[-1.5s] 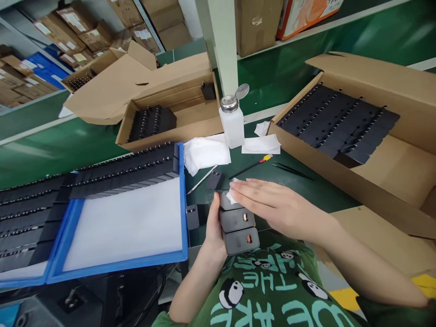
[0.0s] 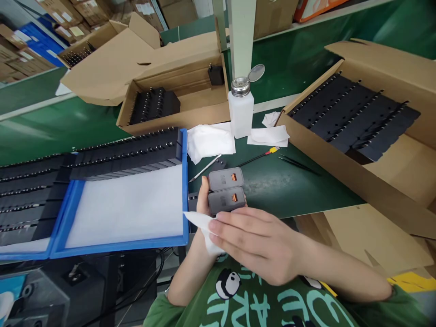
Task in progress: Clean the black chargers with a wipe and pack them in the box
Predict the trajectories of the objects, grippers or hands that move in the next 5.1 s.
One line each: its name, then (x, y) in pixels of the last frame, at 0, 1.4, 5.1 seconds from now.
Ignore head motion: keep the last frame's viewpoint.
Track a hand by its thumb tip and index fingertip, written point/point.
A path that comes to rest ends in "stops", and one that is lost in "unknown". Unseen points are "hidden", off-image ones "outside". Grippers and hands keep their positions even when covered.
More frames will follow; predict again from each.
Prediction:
stack of three black chargers: (227, 200) (355, 191) hidden
white cleaning wipe: (206, 231) hidden (284, 176)
left hand: (204, 175)/(231, 183) (324, 153)/(346, 166) (218, 181)/(224, 152)
right hand: (253, 253)/(221, 244) (343, 236)/(389, 171) unknown

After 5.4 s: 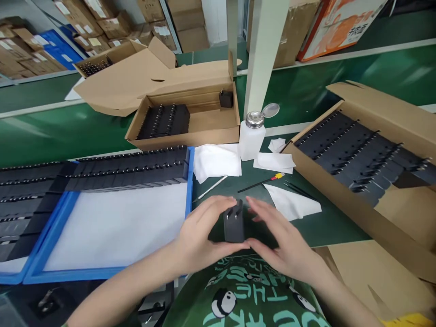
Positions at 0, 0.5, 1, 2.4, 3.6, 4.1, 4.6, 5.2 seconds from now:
single black charger: (234, 223) (239, 270) (227, 275) (247, 270) (249, 271) (249, 232) (258, 225) (272, 257)
left hand: (245, 241)/(240, 200) (259, 310)/(238, 247) outside/(220, 252) (251, 318)/(233, 246) outside/(238, 248) (234, 297)/(242, 275) (214, 226)/(238, 222) (235, 263)/(235, 238)
right hand: (254, 236)/(250, 203) (251, 262)/(245, 236) (240, 278)/(234, 242) (263, 307)/(252, 234) (250, 320)/(243, 238) (247, 259)/(260, 218) (250, 238)/(257, 209) (258, 273)/(267, 230)

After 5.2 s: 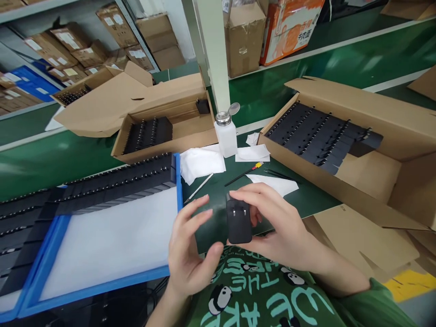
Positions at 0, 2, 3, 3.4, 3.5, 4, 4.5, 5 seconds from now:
row of six black chargers: hidden (129, 193) (143, 186) (150, 189) (148, 189) (146, 193) stops
left hand: (216, 236)/(210, 212) (132, 208)/(106, 186) (146, 189)/(141, 178) (147, 193)/(145, 180) (148, 194)/(144, 181) (150, 200)/(144, 187) (156, 206)/(147, 185) (154, 205)/(145, 188)
right hand: (232, 236)/(229, 197) (201, 195)/(194, 166) (143, 205)/(150, 176) (149, 207)/(152, 179) (147, 207)/(152, 179) (144, 207)/(154, 180) (152, 206)/(157, 180) (150, 206)/(154, 181)

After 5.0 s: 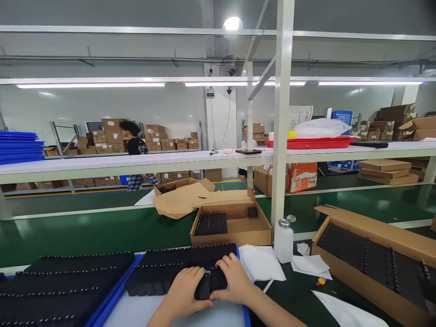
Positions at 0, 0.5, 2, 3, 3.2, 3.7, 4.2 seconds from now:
white cleaning wipe: (347, 312) (347, 312) (347, 312) (347, 312) (347, 312) (347, 308) outside
row of six black chargers: (210, 282) (209, 281) (204, 278) outside outside outside outside
left hand: (208, 308)/(206, 277) (210, 312)/(205, 279) (207, 304)/(203, 274) outside outside outside outside/(299, 307)
right hand: (208, 305)/(215, 269) (210, 303)/(214, 270) (210, 301)/(213, 268) outside outside (363, 322)/(351, 297) outside

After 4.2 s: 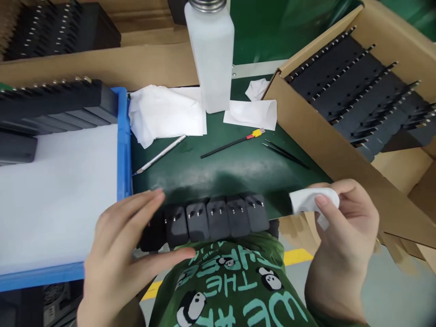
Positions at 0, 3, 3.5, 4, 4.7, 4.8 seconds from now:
white cleaning wipe: (315, 201) (252, 57) (260, 79) (267, 100) (258, 221) (252, 215)
white dispenser bottle with metal cap: (212, 53) outside outside (218, 27) (216, 50) (216, 50)
right hand: (314, 194)/(326, 199) outside/(260, 1) unknown

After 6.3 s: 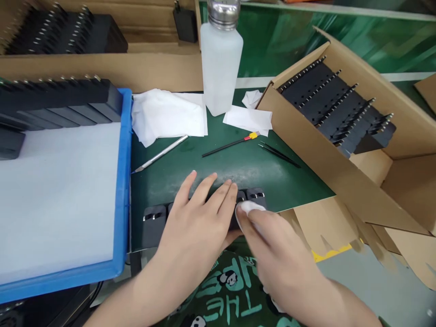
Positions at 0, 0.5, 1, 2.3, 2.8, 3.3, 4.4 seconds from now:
white cleaning wipe: (250, 210) (242, 218) (237, 235) (247, 180) stops
row of six black chargers: (206, 216) (215, 213) (208, 216) (211, 214) (214, 213) stops
black tweezers: (279, 154) (279, 154) (279, 154) (279, 154) hidden hidden (254, 248)
left hand: (235, 217)/(236, 189) (190, 231)/(186, 195) (159, 240)/(157, 197) (193, 226)/(192, 198) stops
right hand: (265, 240)/(239, 217) (229, 239)/(221, 220) (248, 246)/(225, 223) (269, 179)/(261, 165) unknown

